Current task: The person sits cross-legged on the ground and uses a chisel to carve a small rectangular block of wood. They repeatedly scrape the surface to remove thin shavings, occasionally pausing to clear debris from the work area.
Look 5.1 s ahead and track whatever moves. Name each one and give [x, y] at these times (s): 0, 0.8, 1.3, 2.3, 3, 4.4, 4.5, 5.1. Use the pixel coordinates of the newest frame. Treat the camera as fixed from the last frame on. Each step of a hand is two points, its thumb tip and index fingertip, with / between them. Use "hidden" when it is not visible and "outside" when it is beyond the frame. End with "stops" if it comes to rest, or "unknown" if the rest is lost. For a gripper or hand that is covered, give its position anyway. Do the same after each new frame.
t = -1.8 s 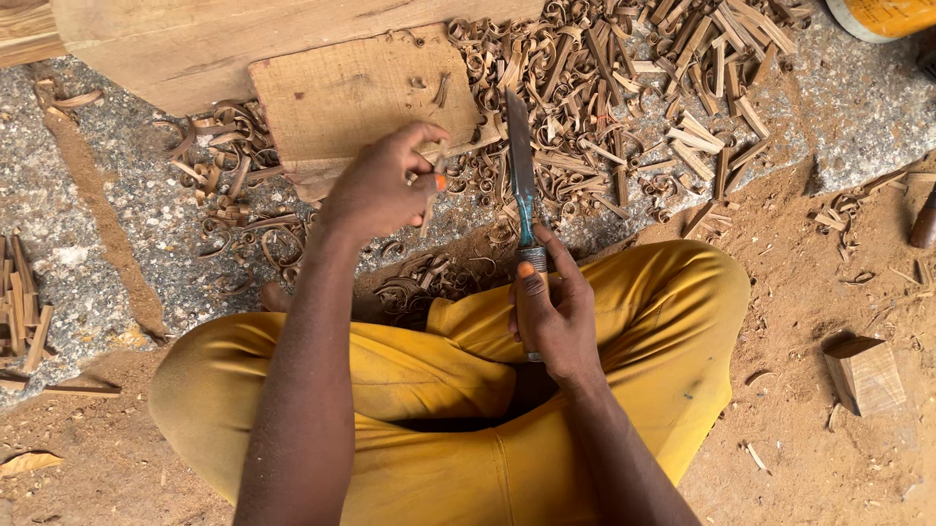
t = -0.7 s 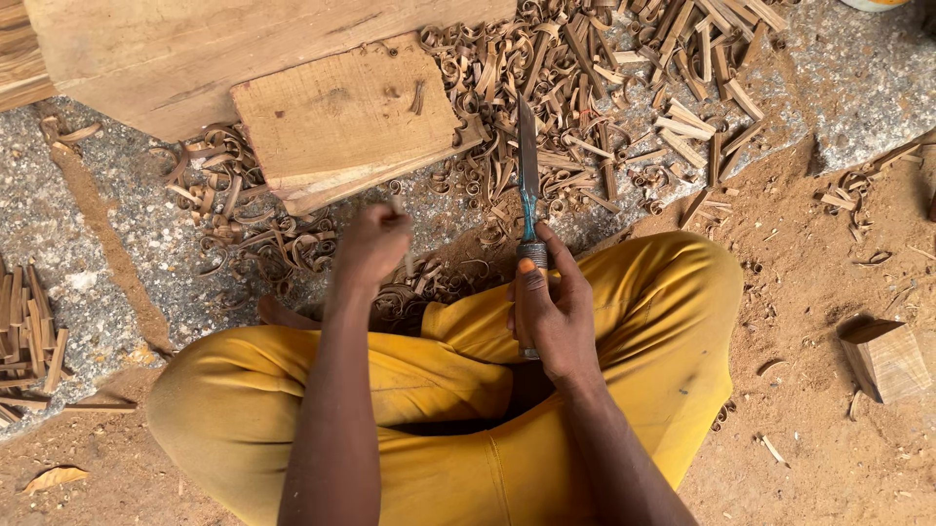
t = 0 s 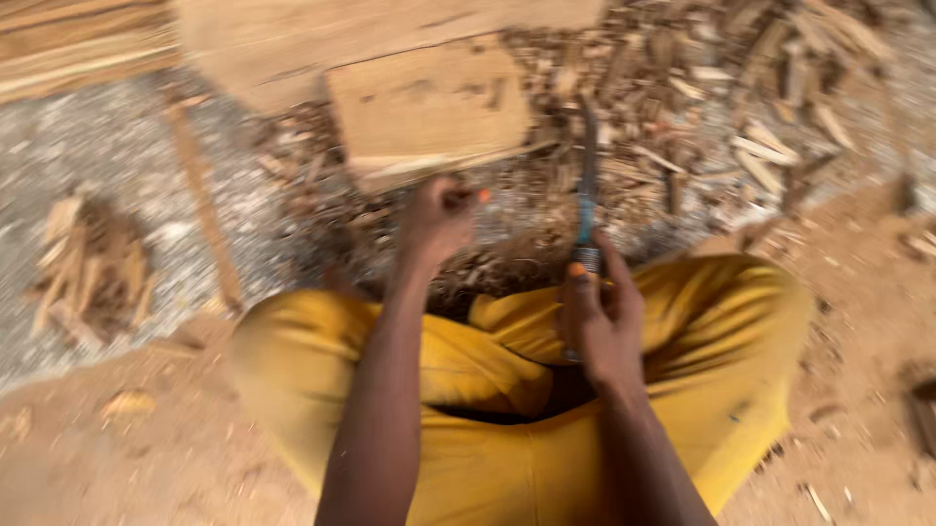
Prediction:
wide chisel with blue neck: [585, 231] [570, 228] [841, 254] [922, 278] [928, 285] [637, 236] [645, 248] [640, 249]
thin wooden stick: [461, 197] outside hidden hidden hidden hidden hidden hidden
thin wooden stick: hidden hidden hidden hidden [756, 88] [505, 57] [498, 68] [494, 93]
left hand: [484, 195]/[470, 197] [29, 242]/[10, 224] unknown
right hand: [577, 269]/[588, 233] [559, 266]/[576, 230] [791, 302]/[845, 267] [870, 312]/[891, 292] [875, 319]/[900, 294] [623, 281]/[636, 248] [628, 284]/[643, 256] [621, 292]/[635, 260]

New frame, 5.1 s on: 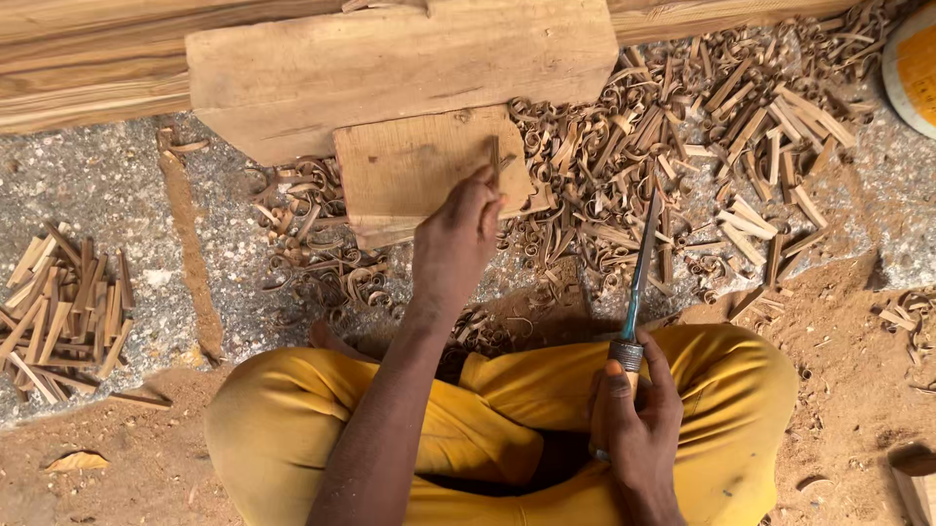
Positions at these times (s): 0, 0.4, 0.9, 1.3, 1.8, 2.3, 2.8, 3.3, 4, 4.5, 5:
wide chisel with blue neck: [630, 324] [602, 326] [579, 327] [564, 330] [550, 328] [547, 332] [545, 317] [515, 303] [483, 299] stops
thin wooden stick: [494, 168] [449, 154] [440, 151] [439, 153] [439, 149] [428, 154] [444, 155] stops
left hand: [495, 203]/[486, 182] [449, 193]/[456, 183] [447, 202]/[444, 171] [438, 198]/[449, 169] [438, 198]/[453, 172] [440, 202]/[439, 174] [448, 203]/[452, 181] [448, 203]/[452, 176] [437, 209]/[452, 174] stops
right hand: [613, 367]/[625, 333] [588, 375]/[605, 336] [569, 374]/[580, 338] [558, 377]/[572, 343] [545, 379]/[563, 342] [544, 383]/[563, 343] [538, 365]/[561, 325] [515, 355]/[534, 305] [483, 354]/[496, 306] stops

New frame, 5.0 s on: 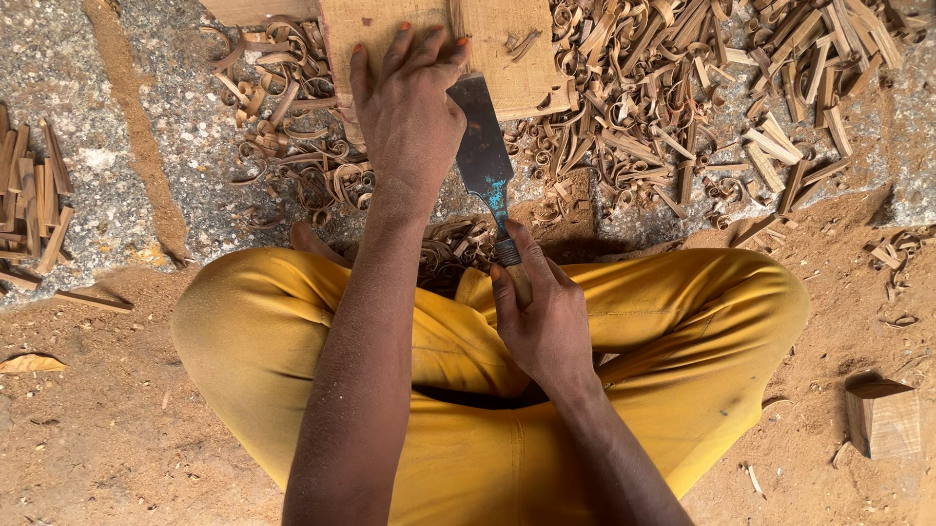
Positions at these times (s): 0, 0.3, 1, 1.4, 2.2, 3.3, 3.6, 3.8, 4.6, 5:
wide chisel with blue neck: [499, 210] [500, 210] [483, 175] [479, 83] [565, 126] [578, 138] [542, 189] [529, 193] [531, 199] [505, 209]
left hand: [434, 91]/[460, 48] [435, 92]/[460, 49] [564, 190]/[607, 175] [568, 92]/[599, 86] [400, 33]/outside [468, 87]/[470, 42] [457, 90]/[451, 49] [453, 87]/[452, 52] [428, 77]/[453, 39] [433, 81]/[454, 36]
right hand: [495, 275]/[514, 221] [496, 272]/[513, 218] [488, 261]/[506, 227] [483, 182]/[494, 138] [546, 185]/[559, 135] [563, 198]/[584, 155] [532, 240]/[552, 198] [522, 248]/[539, 205] [522, 259]/[541, 212] [503, 271]/[517, 223]

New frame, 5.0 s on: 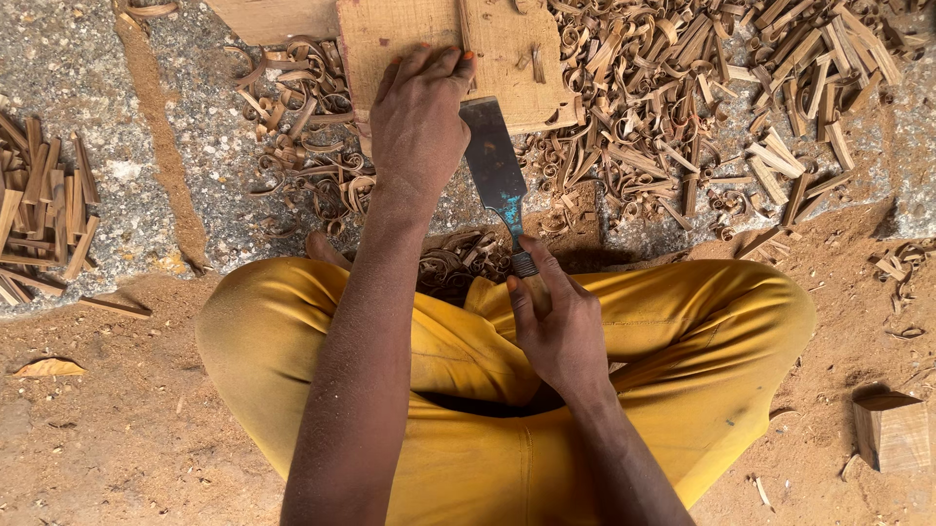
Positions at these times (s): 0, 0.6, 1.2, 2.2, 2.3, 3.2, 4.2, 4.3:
wide chisel with blue neck: [513, 224] [506, 222] [505, 220] [503, 222] [504, 222] [500, 219] [479, 93] [476, 71]
left hand: [444, 101]/[464, 58] [444, 101]/[462, 58] [445, 98]/[461, 56] [447, 101]/[461, 56] [447, 102]/[462, 56] [444, 99]/[462, 54] [551, 96]/[591, 89] [551, 79]/[590, 70]
right hand: [511, 284]/[525, 238] [502, 283]/[515, 234] [501, 282]/[514, 233] [500, 281]/[512, 233] [499, 281]/[512, 233] [496, 275]/[510, 227] [482, 189]/[500, 144] [478, 183]/[497, 135]

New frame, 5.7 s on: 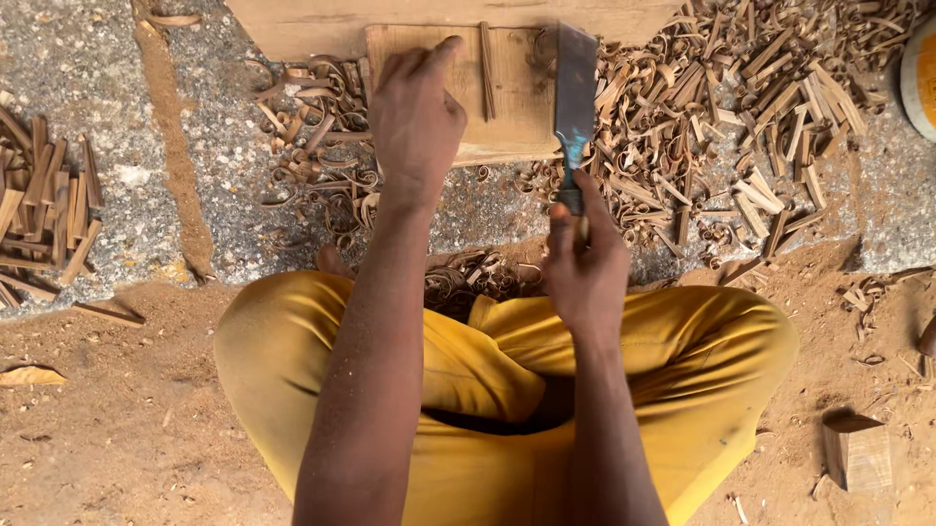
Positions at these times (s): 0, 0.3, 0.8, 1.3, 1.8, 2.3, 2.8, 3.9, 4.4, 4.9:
wide chisel with blue neck: [572, 161] [553, 225] [534, 230] [515, 163] [499, 130] [517, 173] [504, 137] [549, 204] [556, 221] [552, 220]
thin wooden stick: [487, 70] [489, 68] [489, 64] [485, 38] [485, 38] [485, 38] [485, 38] [487, 58] stops
left hand: [432, 86]/[448, 35] [443, 93]/[484, 40] [451, 94]/[485, 53] [466, 104]/[493, 68] [460, 90]/[481, 59] [467, 93]/[478, 59] [494, 116]/[493, 113] [481, 118]/[482, 75] stops
right hand: [553, 211]/[568, 178] [548, 278]/[567, 239] [528, 283]/[543, 241] [511, 213]/[521, 168] [496, 175]/[506, 133] [513, 221]/[524, 180] [503, 197]/[511, 150] [541, 253]/[557, 216] [548, 274]/[565, 230] [543, 275]/[563, 232]

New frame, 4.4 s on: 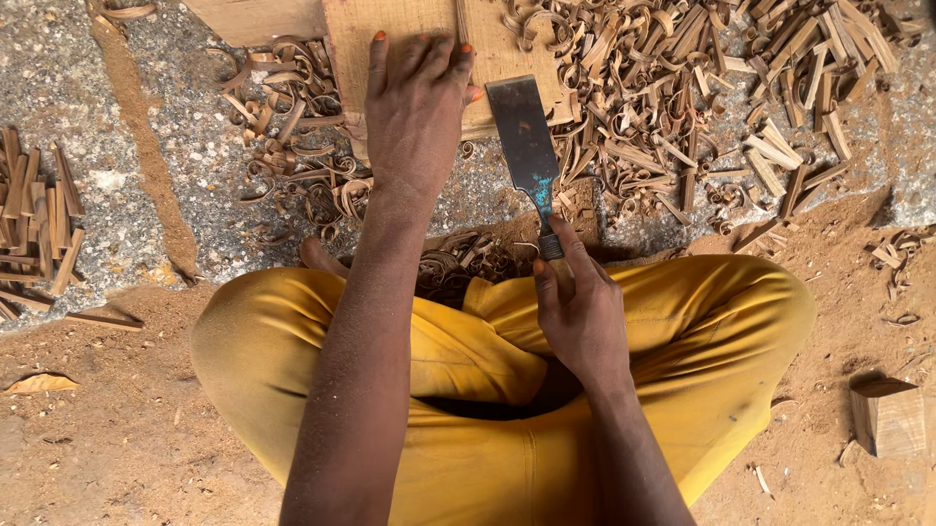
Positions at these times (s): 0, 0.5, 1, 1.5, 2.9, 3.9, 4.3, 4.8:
wide chisel with blue neck: [544, 209] [540, 208] [524, 220] [513, 219] [522, 212] [518, 210] stops
thin wooden stick: [464, 32] [459, 32] [461, 29] [460, 36] [458, 34] [470, 55] [468, 55] hidden
left hand: [474, 98]/[461, 53] [466, 94]/[462, 53] [443, 97]/[464, 52] [439, 90]/[463, 51] stops
right hand: [538, 266]/[555, 219] [533, 268]/[552, 221] [519, 278]/[534, 233] [508, 276]/[524, 226] [520, 261]/[530, 218] [512, 265]/[526, 219] [511, 264]/[526, 218] [510, 260]/[523, 211]

